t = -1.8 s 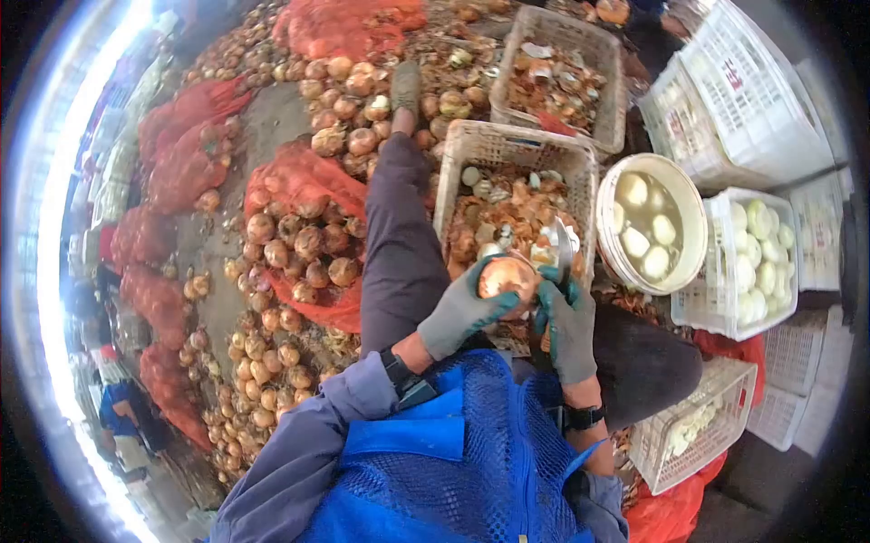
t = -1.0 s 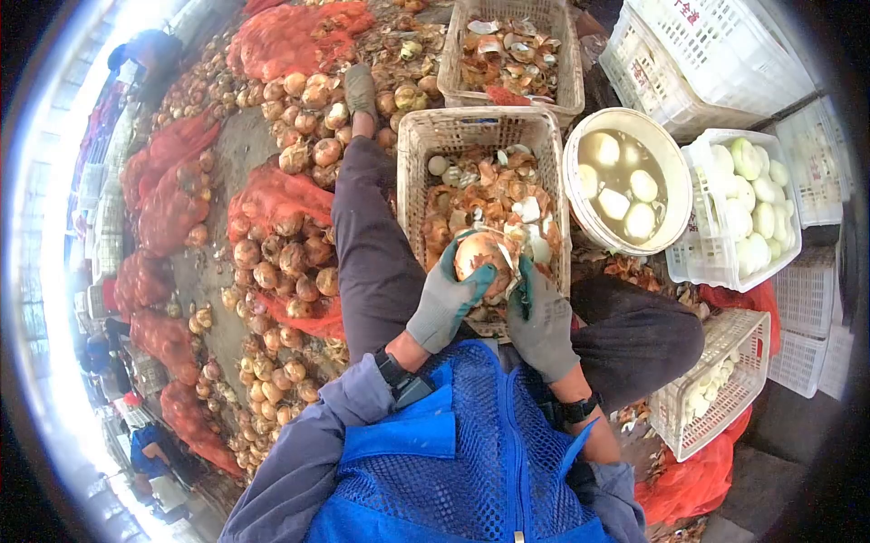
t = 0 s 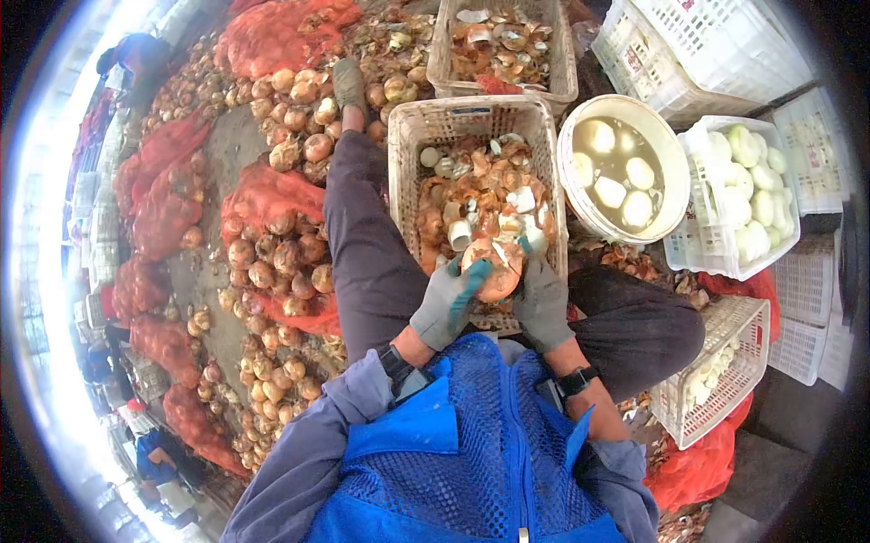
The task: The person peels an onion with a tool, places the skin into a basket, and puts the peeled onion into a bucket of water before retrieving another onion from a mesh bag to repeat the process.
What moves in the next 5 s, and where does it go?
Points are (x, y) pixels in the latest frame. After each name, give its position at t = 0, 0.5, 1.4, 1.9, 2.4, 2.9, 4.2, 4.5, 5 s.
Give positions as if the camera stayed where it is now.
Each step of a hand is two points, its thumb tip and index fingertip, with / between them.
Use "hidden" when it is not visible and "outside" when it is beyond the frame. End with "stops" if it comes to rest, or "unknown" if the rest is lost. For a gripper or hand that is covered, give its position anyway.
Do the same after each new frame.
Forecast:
onion: (492, 269) (482, 259) (479, 255) (466, 245) (467, 249) (486, 237) (480, 250) (497, 259) (513, 266)
wooden-handled knife: (526, 248) (535, 244) (532, 244) (513, 267) (509, 274) (525, 264) (534, 262) (540, 250) (562, 251)
left hand: (485, 265)/(485, 255) (467, 266)/(481, 234) (468, 246)/(479, 231) (477, 247)/(455, 217) (481, 253)/(462, 225) (503, 268)/(457, 209) (464, 229)/(486, 229) (482, 239)/(505, 235) (513, 269)/(515, 238)
right hand: (518, 281)/(526, 242) (518, 266)/(516, 261) (532, 289)/(533, 271) (523, 310)/(527, 291) (511, 306)/(517, 281) (520, 294)/(519, 286) (535, 279)/(522, 285) (539, 262)/(528, 274) (549, 262)/(541, 280)

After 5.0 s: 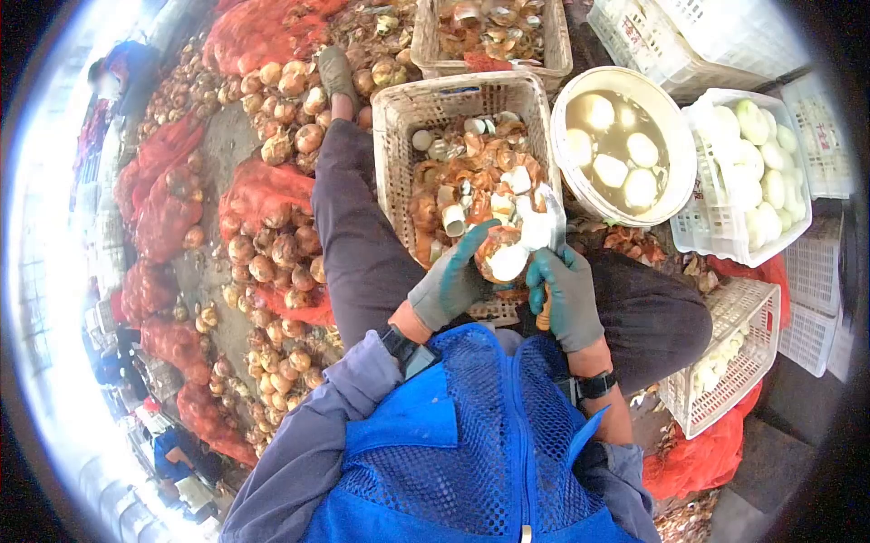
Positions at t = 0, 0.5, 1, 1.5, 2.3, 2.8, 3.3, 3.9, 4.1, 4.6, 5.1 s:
onion: (502, 255) (493, 264) (495, 269) (492, 255) (474, 243) (456, 231) (457, 232) (467, 240) (467, 250) (480, 254) (497, 258)
wooden-handled knife: (555, 238) (509, 244) (597, 168) (532, 226) (510, 250) (528, 267) (516, 275) (511, 259) (519, 267) (521, 231) (552, 223)
left hand: (500, 259)/(504, 224) (496, 284)/(502, 234) (481, 239)/(504, 235) (484, 242)/(493, 225) (486, 248)/(464, 206) (461, 227)/(448, 204) (469, 229)/(452, 206) (480, 242)/(459, 211) (464, 238)/(469, 219) (489, 255)/(484, 229) (494, 260)/(495, 233)
right hand: (541, 250)/(533, 268) (510, 273)/(514, 265) (573, 183)/(564, 197) (522, 270)/(523, 249) (517, 290)/(518, 270) (528, 306)/(530, 289) (510, 294)/(521, 270) (513, 286)/(517, 280) (523, 288)/(509, 295) (510, 257)/(527, 242) (534, 240)/(524, 255)

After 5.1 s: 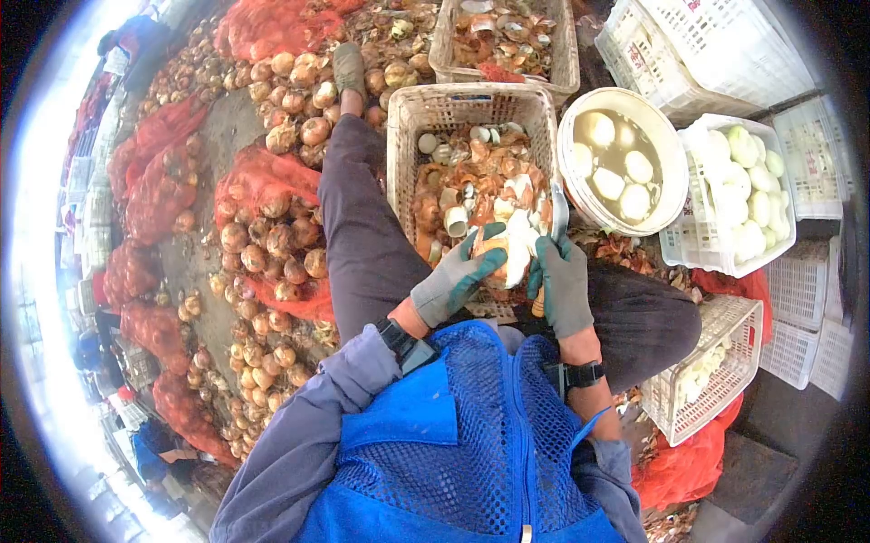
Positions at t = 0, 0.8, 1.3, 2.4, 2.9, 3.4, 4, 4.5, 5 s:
onion: (504, 255) (478, 233) (481, 238) (498, 249) (494, 251) (494, 256) (498, 263) stops
wooden-handled knife: (559, 224) (518, 232) hidden (544, 220) (547, 219) (543, 231) (544, 231) (538, 254) (553, 239)
left hand: (503, 256)/(502, 232) (460, 220)/(478, 210) (467, 223)/(485, 219) (485, 235)/(499, 227) (484, 236)/(502, 237) (477, 244)/(498, 240) (483, 249)/(498, 240) (506, 265)/(496, 237) (495, 267)/(501, 237)
right hand: (541, 239)/(531, 253) (513, 254)/(518, 231) (499, 259)/(509, 223) (526, 238)/(522, 244) (526, 241)/(524, 253) (529, 246)/(538, 247) (526, 247)/(520, 253) (522, 260)/(530, 246) (532, 250)/(533, 260)

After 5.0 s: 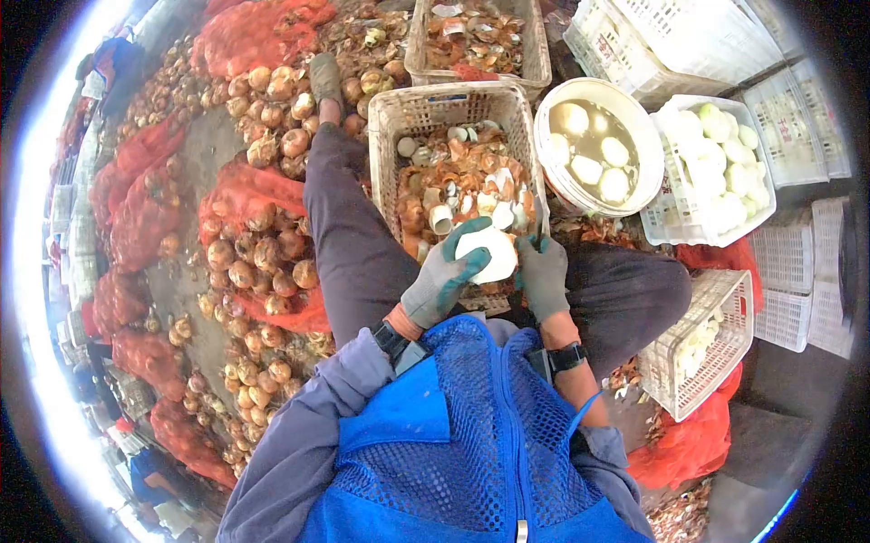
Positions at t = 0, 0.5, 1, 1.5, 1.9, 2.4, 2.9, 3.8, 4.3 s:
onion: (485, 254) (480, 243) (491, 244) (481, 248) (480, 250) (486, 251) (482, 254) (461, 232) (460, 230)
wooden-handled knife: (538, 225) (520, 223) (547, 216) (535, 220) (524, 215) (552, 217) (578, 212) (628, 220) (517, 218)
strip of onion skin: hidden hidden hidden hidden hidden (521, 245) (536, 253) (566, 243) hidden
left hand: (487, 252)/(488, 226) (468, 233)/(483, 219) (470, 231)/(486, 219) (479, 233)/(478, 223) (482, 234)/(491, 230) (482, 236)/(498, 227) (464, 232)/(507, 232) (429, 213)/(476, 214) (425, 211)/(469, 208)
right hand: (519, 238)/(521, 248) (514, 228)/(501, 234) (527, 231)/(525, 236) (514, 237)/(516, 240) (509, 234)/(508, 241) (535, 233)/(525, 231) (567, 243)/(549, 244) (581, 260)/(591, 236) (506, 246)/(508, 237)

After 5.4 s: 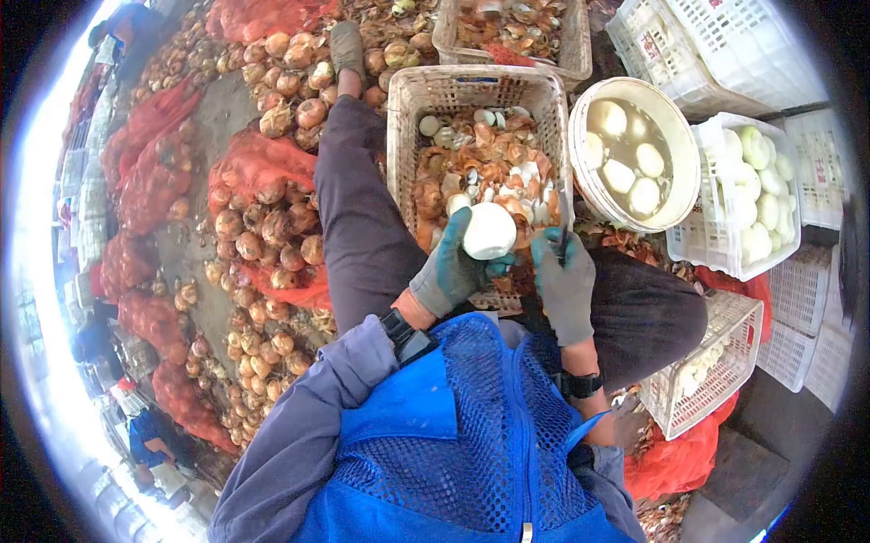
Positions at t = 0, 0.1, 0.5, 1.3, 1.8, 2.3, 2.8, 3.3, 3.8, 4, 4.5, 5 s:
onion: (488, 231) (492, 234) (488, 235) (473, 221) (474, 220) (486, 211) (482, 203) (605, 140) (626, 158) stops
wooden-handled knife: (564, 225) (543, 231) (544, 222) (513, 231) (493, 234) (504, 218) (545, 224) (530, 231) (515, 237) (510, 236) (505, 231) (501, 223)
left hand: (460, 212)/(500, 216) (472, 216)/(501, 217) (470, 209)/(502, 212) (462, 207)/(490, 203) (466, 209)/(494, 204) (475, 200)/(500, 195) (481, 200)/(498, 190) (590, 136)/(605, 140) (308, 158)/(322, 140) (282, 237)/(289, 227) (319, 272)/(322, 268) (309, 243)/(297, 241)
right hand: (537, 242)/(548, 238) (517, 249)/(547, 227) (528, 242)/(527, 239) (512, 256)/(528, 222) (505, 263)/(518, 218) (516, 251)/(534, 207) (533, 245)/(550, 219) (518, 248)/(532, 235) (508, 263)/(507, 243) (501, 261)/(503, 241) (497, 257)/(501, 240) (497, 252)/(498, 236)

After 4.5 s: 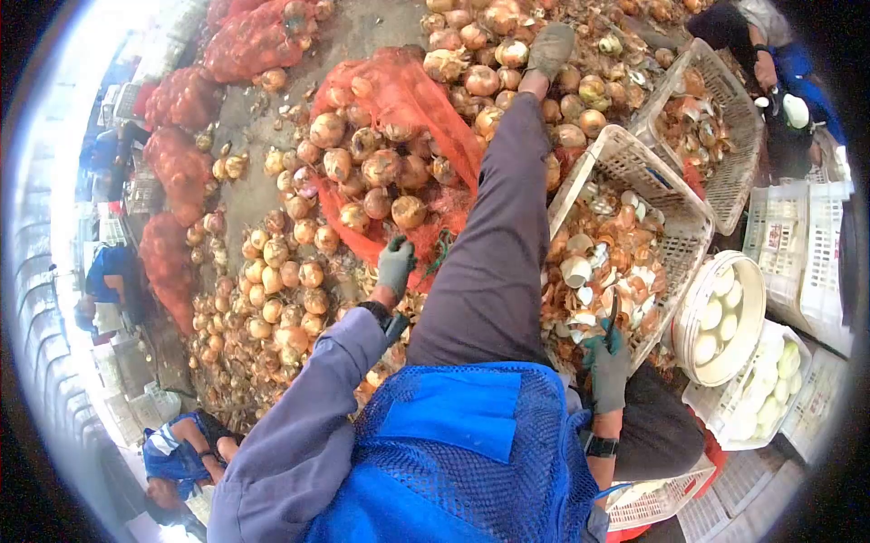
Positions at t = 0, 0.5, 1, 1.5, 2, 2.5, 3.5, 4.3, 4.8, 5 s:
wooden-handled knife: (612, 322) (610, 312) (608, 309) (609, 307) (622, 306) (651, 301) (656, 345) (641, 348) hidden hidden
onion: (408, 212) (410, 209) (416, 230) (427, 231) (439, 191) (598, 292) (614, 338) (615, 331) (608, 322) (604, 319)
left hand: (407, 241)/(410, 237) (411, 205)/(396, 194) (419, 222)/(397, 216) (437, 232)/(413, 224) (425, 184)/(434, 173) (601, 294)/(598, 256) (614, 329)/(621, 318) (617, 322)/(623, 309) (616, 324)/(611, 296) (615, 317)/(611, 293)
right hand: (595, 340)/(601, 325) (596, 335)/(599, 319) (594, 329)/(596, 317) (596, 329)/(597, 318) (608, 323)/(609, 312) (615, 333)/(649, 296) (644, 356)/(634, 341) (606, 371)/(646, 346) (603, 354)/(639, 330) (596, 358)/(632, 329)

